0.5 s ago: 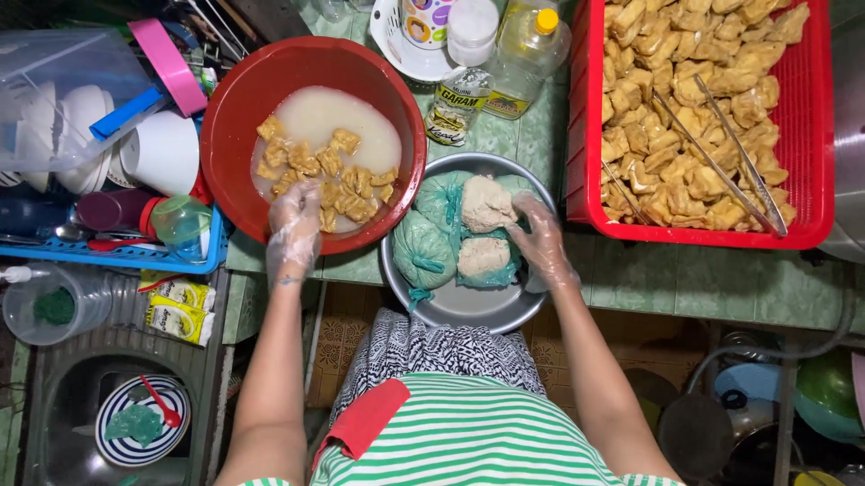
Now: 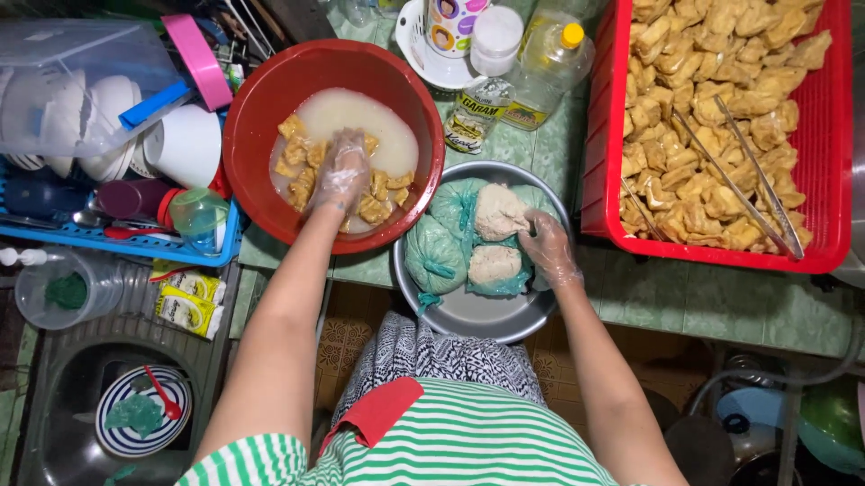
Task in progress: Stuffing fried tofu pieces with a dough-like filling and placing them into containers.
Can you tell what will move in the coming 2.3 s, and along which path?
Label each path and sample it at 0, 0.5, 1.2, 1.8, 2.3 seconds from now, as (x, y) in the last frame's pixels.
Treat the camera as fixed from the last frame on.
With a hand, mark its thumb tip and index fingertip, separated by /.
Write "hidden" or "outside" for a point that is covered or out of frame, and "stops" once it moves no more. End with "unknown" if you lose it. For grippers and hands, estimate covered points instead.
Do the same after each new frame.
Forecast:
small lump of dough filling: hidden hidden hidden (534, 229) (546, 244)
left hand: (370, 157)/(363, 135) (373, 154)/(371, 137) (371, 135)/(357, 137) (366, 129)/(359, 138) (358, 139)/(352, 139)
right hand: (517, 228)/(523, 214) (520, 231)/(532, 209) (520, 222)/(528, 209) (528, 231)/(531, 225) (559, 234)/(558, 234)

